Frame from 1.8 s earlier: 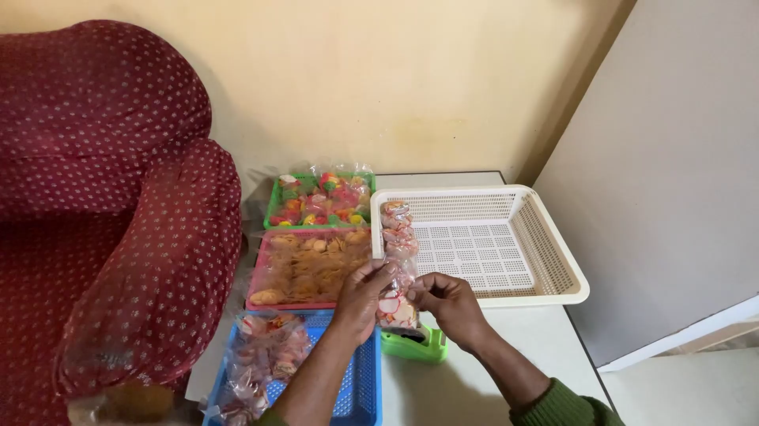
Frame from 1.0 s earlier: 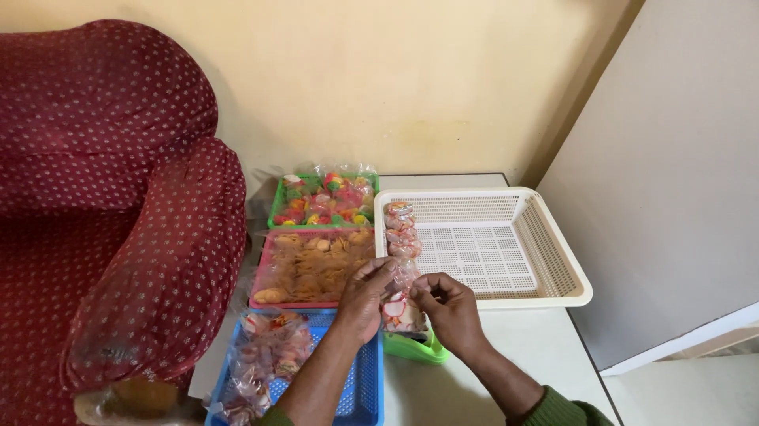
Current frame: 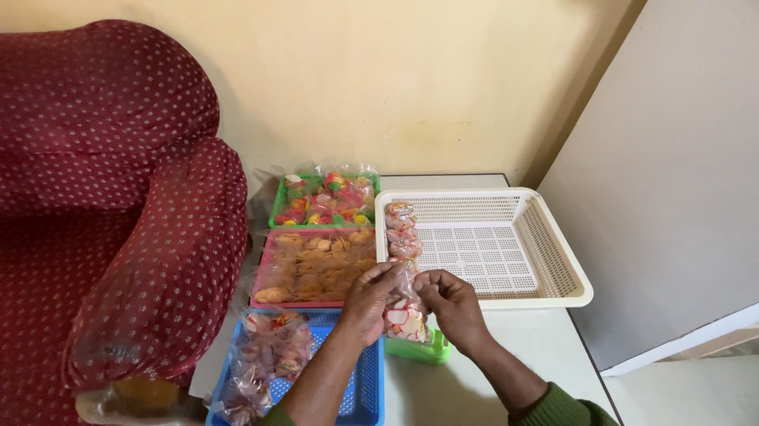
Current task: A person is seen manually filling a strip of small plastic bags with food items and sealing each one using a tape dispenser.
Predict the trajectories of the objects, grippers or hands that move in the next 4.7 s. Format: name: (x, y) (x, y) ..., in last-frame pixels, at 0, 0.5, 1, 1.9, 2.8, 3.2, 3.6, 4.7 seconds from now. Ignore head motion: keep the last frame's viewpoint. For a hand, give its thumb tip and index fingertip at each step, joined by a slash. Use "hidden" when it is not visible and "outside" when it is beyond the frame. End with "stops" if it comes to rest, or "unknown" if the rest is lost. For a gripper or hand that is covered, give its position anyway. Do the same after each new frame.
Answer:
small clear bag of red-and-white snacks: (404, 315) (406, 317) (408, 314) (415, 320) (428, 314) (421, 318) (421, 321) (417, 312)
left hand: (403, 269)/(405, 262) (403, 269)/(405, 269) (409, 276)/(406, 269) (421, 294)/(418, 279) (415, 288)/(413, 296) (419, 279)/(410, 295) (423, 285)/(427, 286) (415, 283)/(416, 284)
right hand: (417, 283)/(414, 288) (407, 299)/(412, 300) (412, 292)/(417, 295) (424, 284)/(422, 282) (435, 272)/(434, 272) (429, 275)/(426, 276) (427, 280)/(422, 278) (423, 280)/(419, 288)

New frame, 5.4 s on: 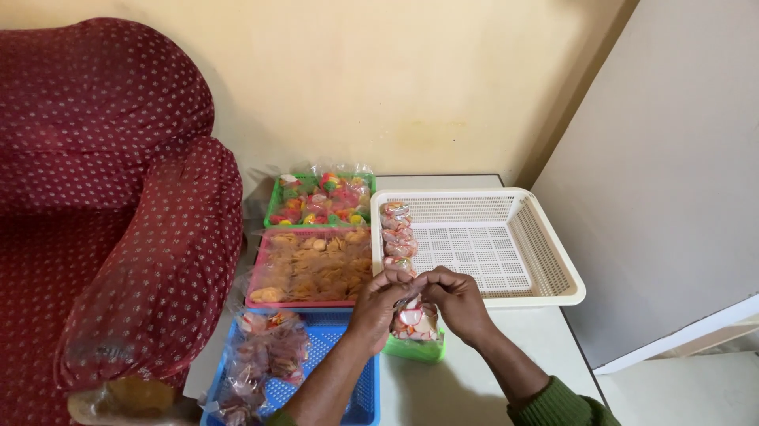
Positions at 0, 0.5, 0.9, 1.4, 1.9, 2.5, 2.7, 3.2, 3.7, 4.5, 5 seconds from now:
small clear bag of red-and-white snacks: (414, 317) (416, 317) (414, 314) (412, 313) (415, 307) (407, 304) (406, 301) (409, 291) (409, 290) (406, 281) (411, 283)
left hand: (411, 286)/(409, 283) (410, 285)/(411, 291) (411, 291)/(407, 284) (412, 293)/(404, 280) (425, 310)/(427, 291) (407, 292)/(418, 276) (406, 289)/(413, 284) (407, 284)/(416, 281) (412, 286)/(408, 285) (410, 278)/(406, 261) (412, 285)/(410, 271)
right hand: (424, 287)/(413, 288) (430, 272)/(414, 285) (421, 286)/(415, 276) (414, 302)/(413, 296) (421, 290)/(418, 288) (419, 289)/(412, 285) (419, 289)/(410, 291) (428, 271)/(424, 291) (421, 281)/(420, 293) (413, 281)/(413, 279) (415, 283)/(417, 278)

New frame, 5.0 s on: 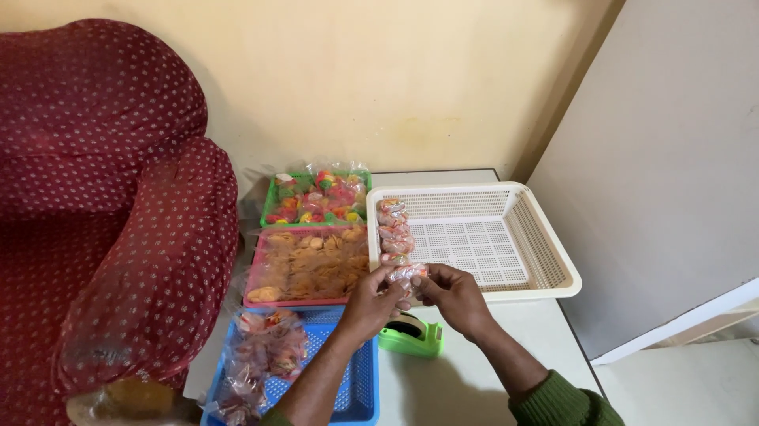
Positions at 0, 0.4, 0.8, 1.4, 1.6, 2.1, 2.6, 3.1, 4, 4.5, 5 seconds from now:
small clear bag of red-and-white snacks: (407, 279) (409, 282) (401, 292) (402, 301) stops
left hand: (407, 281)/(406, 267) (410, 285)/(410, 272) (400, 293)/(397, 280) (401, 302)/(395, 290) stops
right hand: (410, 278)/(413, 274) (421, 287)/(427, 266) (442, 325)/(439, 318) (434, 330)/(431, 330) (434, 330)/(430, 330) (432, 328)/(436, 332) (443, 330)/(446, 337) (447, 332)/(447, 337) (444, 336)/(445, 339) stops

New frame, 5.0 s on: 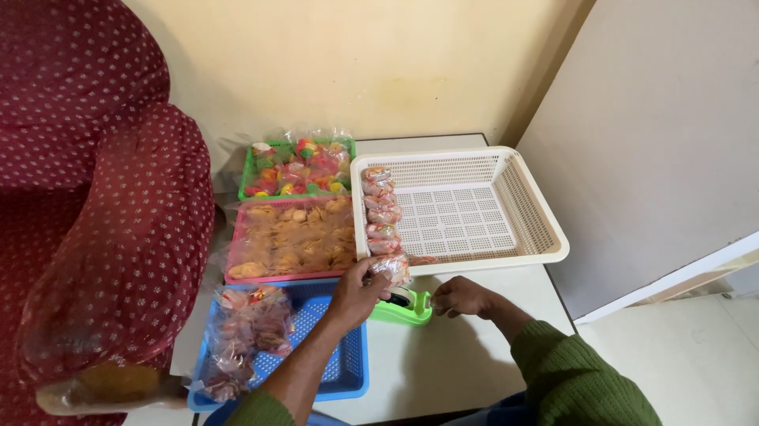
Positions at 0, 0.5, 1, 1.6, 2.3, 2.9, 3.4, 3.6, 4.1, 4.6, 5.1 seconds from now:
small clear bag of red-and-white snacks: (389, 270) (384, 267) (388, 260) (385, 254) (385, 253) (382, 256) (383, 252) (382, 249) (382, 253) (385, 259) (391, 260)
left hand: (387, 273)/(384, 260) (382, 270)/(378, 257) (387, 268)/(383, 252) (388, 269)/(378, 248) (386, 270)/(379, 247) (386, 270)/(379, 246) (382, 267)/(375, 247) (380, 261)/(373, 246) (383, 263)/(378, 247) (380, 265)/(377, 255) (390, 270)/(387, 254)
right hand: (433, 305)/(433, 302) (445, 305)/(443, 307) (404, 270)/(403, 271) (394, 264)/(394, 267) (393, 260)/(392, 264) (388, 262)/(392, 269) (389, 264)/(392, 267) (388, 268)/(394, 265) (387, 264)/(398, 267) (408, 252)/(409, 241) (392, 273)/(397, 262)

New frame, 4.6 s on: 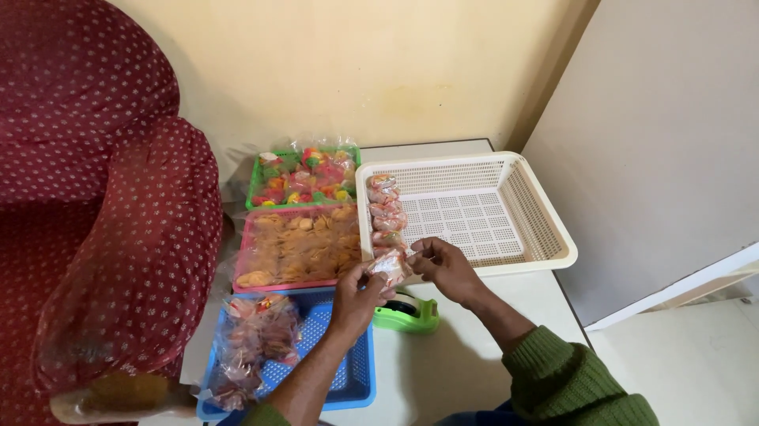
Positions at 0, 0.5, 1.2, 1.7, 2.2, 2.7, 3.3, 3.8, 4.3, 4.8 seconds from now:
small clear bag of red-and-white snacks: (389, 269) (394, 270) (399, 262) (421, 251) (435, 245) (436, 259) (424, 263) stops
left hand: (384, 274)/(381, 264) (393, 279)/(391, 264) (397, 271)/(392, 254) (410, 261)/(407, 239) (428, 253)/(426, 237) (442, 254)/(424, 249) (423, 250)/(417, 238) (348, 271)/(348, 256) (265, 314)/(275, 302) (266, 347)/(282, 328)
right hand: (412, 261)/(414, 249) (397, 282)/(402, 271) (404, 274)/(401, 261) (427, 260)/(427, 238) (445, 255)/(444, 243) (436, 262)/(431, 251) (435, 254)/(430, 246) (401, 258)/(395, 251) (339, 313)/(319, 299) (304, 345)/(281, 327)

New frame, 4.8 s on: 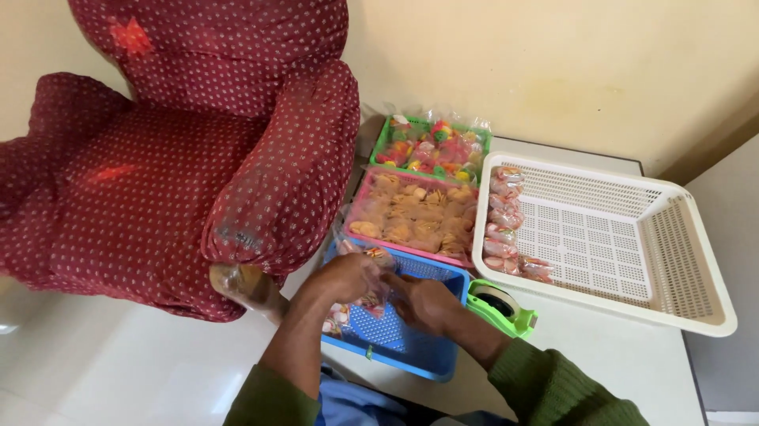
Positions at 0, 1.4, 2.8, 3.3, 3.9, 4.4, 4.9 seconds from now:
small clear bag of multicolored snack slices: (372, 290) (471, 267) (485, 258) (484, 260) (483, 269) (479, 270) (475, 270)
left hand: (366, 293)/(381, 282) (479, 262)/(481, 259) (485, 234)/(484, 244) (485, 212)/(486, 216) (514, 235)/(499, 238) (496, 229)/(488, 236) (502, 225)/(493, 232)
right hand: (396, 305)/(379, 280) (494, 283)/(500, 241) (510, 249)/(505, 244) (511, 250)/(507, 253) (501, 256)/(499, 259) (499, 256)/(497, 252) (501, 265)/(494, 256)

